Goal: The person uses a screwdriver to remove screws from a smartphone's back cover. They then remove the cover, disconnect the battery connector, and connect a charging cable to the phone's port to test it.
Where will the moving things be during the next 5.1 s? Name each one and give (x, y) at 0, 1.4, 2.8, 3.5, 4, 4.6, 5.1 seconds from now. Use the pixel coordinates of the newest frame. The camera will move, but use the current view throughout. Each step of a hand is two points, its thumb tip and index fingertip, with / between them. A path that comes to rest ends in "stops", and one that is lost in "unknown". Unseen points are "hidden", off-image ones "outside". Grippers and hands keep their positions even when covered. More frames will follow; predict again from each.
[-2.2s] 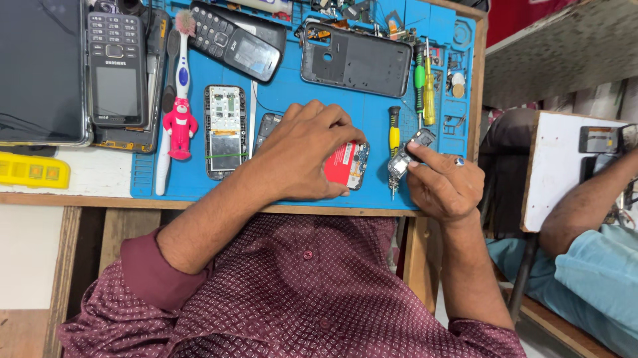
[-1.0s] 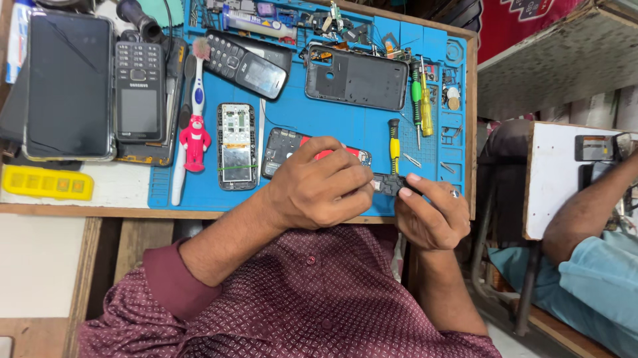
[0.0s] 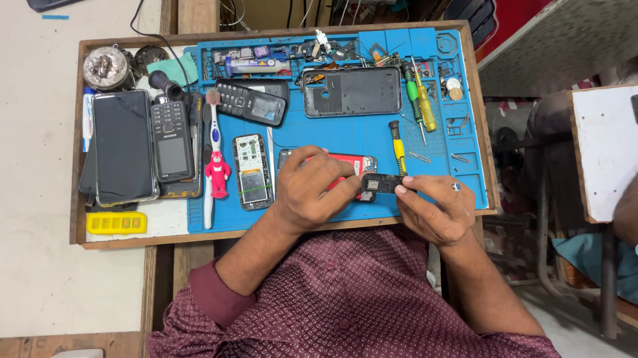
small black phone speaker module: (383, 183) (377, 174) (385, 165) (385, 169) (383, 169) (390, 176) (394, 176)
left hand: (356, 183)/(352, 180) (365, 176)/(356, 166) (356, 163)/(357, 153) (364, 180)/(363, 159) (363, 181)/(363, 159) (380, 205)/(367, 184) (384, 208)/(373, 198)
right hand: (400, 184)/(400, 187) (395, 180)/(401, 172) (397, 180)/(404, 152) (399, 174)/(406, 175) (400, 174)/(404, 175) (408, 169)/(409, 164) (405, 173)/(408, 156)

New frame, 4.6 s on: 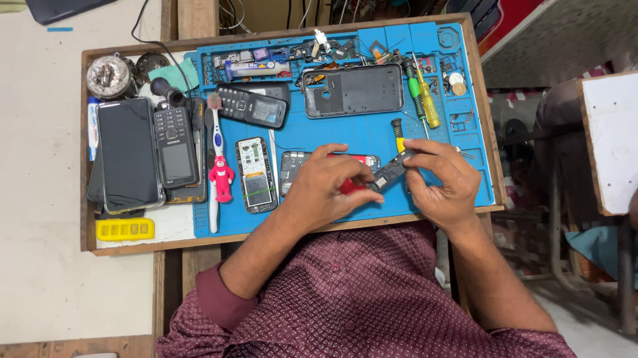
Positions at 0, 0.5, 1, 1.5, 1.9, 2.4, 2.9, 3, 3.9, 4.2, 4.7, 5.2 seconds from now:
small black phone speaker module: (391, 172) (392, 173) (384, 156) (359, 160) (356, 159) (358, 159) (361, 159) (361, 159) (357, 169) (358, 168) (364, 166) (365, 166)
left hand: (381, 203)/(367, 182) (386, 205)/(374, 196) (384, 197)/(372, 183) (353, 154)/(355, 162) (355, 155)/(339, 172) (356, 156)/(344, 173) (353, 150)/(355, 160) (353, 151)/(355, 160) (371, 168)/(371, 168) (368, 165)/(371, 171) (365, 163)/(370, 170) (359, 170)/(362, 174)
right hand: (409, 165)/(410, 160) (406, 169)/(409, 152) (391, 180)/(385, 148) (374, 179)/(376, 165) (368, 183)/(365, 171) (369, 179)/(368, 170) (384, 176)/(382, 158) (384, 177)/(383, 158) (382, 177)/(386, 155) (381, 175)/(385, 155) (382, 175)/(386, 153) (371, 183)/(376, 153)

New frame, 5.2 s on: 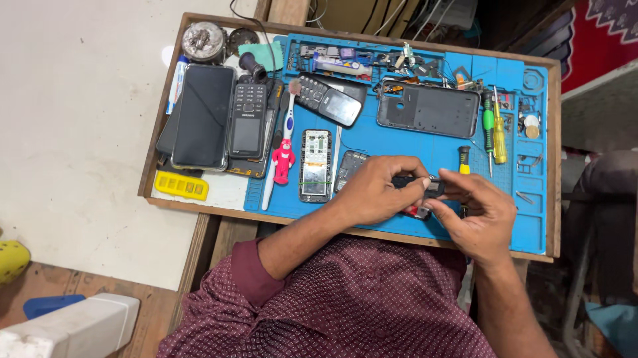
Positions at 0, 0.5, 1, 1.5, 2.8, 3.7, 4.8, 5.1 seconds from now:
small black phone speaker module: (418, 184) (460, 162) (440, 47) (410, 61) stops
opened smartphone with red battery: (383, 185) (383, 185) (380, 184) (381, 182) (381, 183) (388, 181) (392, 183) (399, 188)
left hand: (426, 185)/(425, 190) (423, 186)/(415, 166) (418, 205)/(410, 190) (417, 205)/(410, 191) (390, 216)/(407, 162) (385, 219)/(406, 169) (380, 205)/(408, 161) (378, 205)/(403, 167)
right hand: (429, 201)/(444, 173) (486, 157)/(478, 163) (456, 41)/(451, 45) (430, 63)/(426, 52) (461, 117)/(468, 88) (472, 195)/(482, 170) (493, 186)/(508, 174) (462, 202)/(464, 188)

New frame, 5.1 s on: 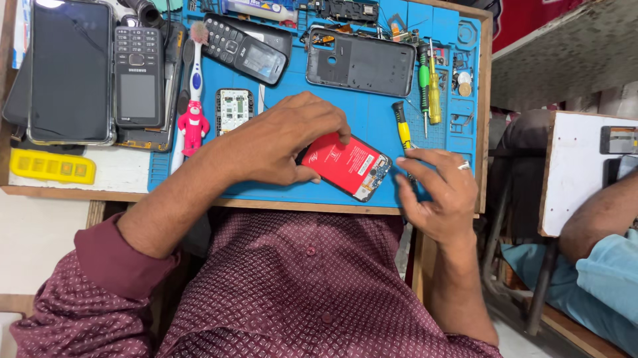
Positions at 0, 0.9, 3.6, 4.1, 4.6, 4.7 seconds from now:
opened smartphone with red battery: (339, 159) (329, 158) (347, 148) stops
left hand: (315, 184)/(340, 141) (273, 167)/(292, 109) outside outside outside outside
right hand: (402, 175)/(404, 161) (385, 176)/(379, 167) (454, 121)/(505, 91) (452, 115)/(504, 89) (447, 115)/(502, 88) (447, 116)/(503, 88)

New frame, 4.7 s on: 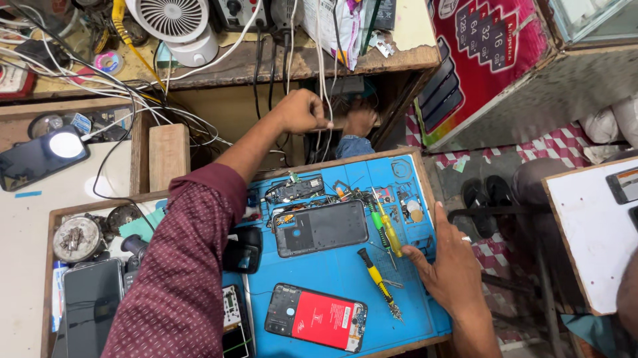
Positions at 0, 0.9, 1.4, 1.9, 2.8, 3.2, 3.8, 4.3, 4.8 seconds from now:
white charging cable: (322, 80) (298, 65) (326, 84) (346, 88) (401, 173) (437, 171) (394, 173) (407, 189) (482, 243)
left hand: (328, 125)/(314, 121) (307, 105)/(296, 106) (302, 35)/(319, 59) (227, 23)/(237, 38) (230, 108)/(227, 120) (254, 162)/(245, 148) (276, 238)/(282, 190) outside/(310, 306) outside/(327, 301)
right hand: (401, 247)/(443, 203) (403, 251)/(442, 208) (330, 171)/(332, 134) (476, 148)/(475, 143) (595, 244)/(597, 228) (574, 210)/(574, 195) (515, 201)/(508, 191) (431, 228)/(444, 210) (458, 261)/(445, 234)

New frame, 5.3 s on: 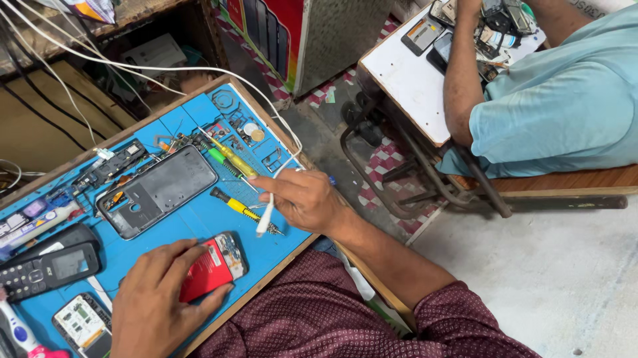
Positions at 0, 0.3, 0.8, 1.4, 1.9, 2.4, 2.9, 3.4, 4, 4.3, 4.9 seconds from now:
opened smartphone with red battery: (194, 274) (191, 271) (195, 267) (184, 260) (183, 255) (188, 258) (189, 256) (189, 258) (189, 256) (190, 256) (189, 263)
white charging cable: (244, 83) (245, 87) (249, 83) (269, 120) (261, 117) (250, 111) (248, 107) (248, 111) (251, 112) (250, 110) (212, 76)
left hand: (225, 287)/(202, 247) (227, 281)/(199, 241) (229, 276)/(207, 241) (227, 268)/(188, 240) (228, 263)/(219, 232) (231, 273)/(219, 233) (232, 270)/(221, 233) (235, 272)/(222, 235) (232, 275)/(218, 236) (231, 277)/(221, 234) (233, 275)/(225, 240)
right hand: (260, 198)/(253, 180) (260, 215)/(261, 203) (258, 227)/(255, 207) (268, 214)/(269, 205) (272, 214)/(269, 203) (271, 213)/(270, 201) (271, 212)/(268, 200) (269, 213)/(269, 202) (268, 216)/(270, 205) (268, 216)/(268, 205) (268, 221)/(264, 211)

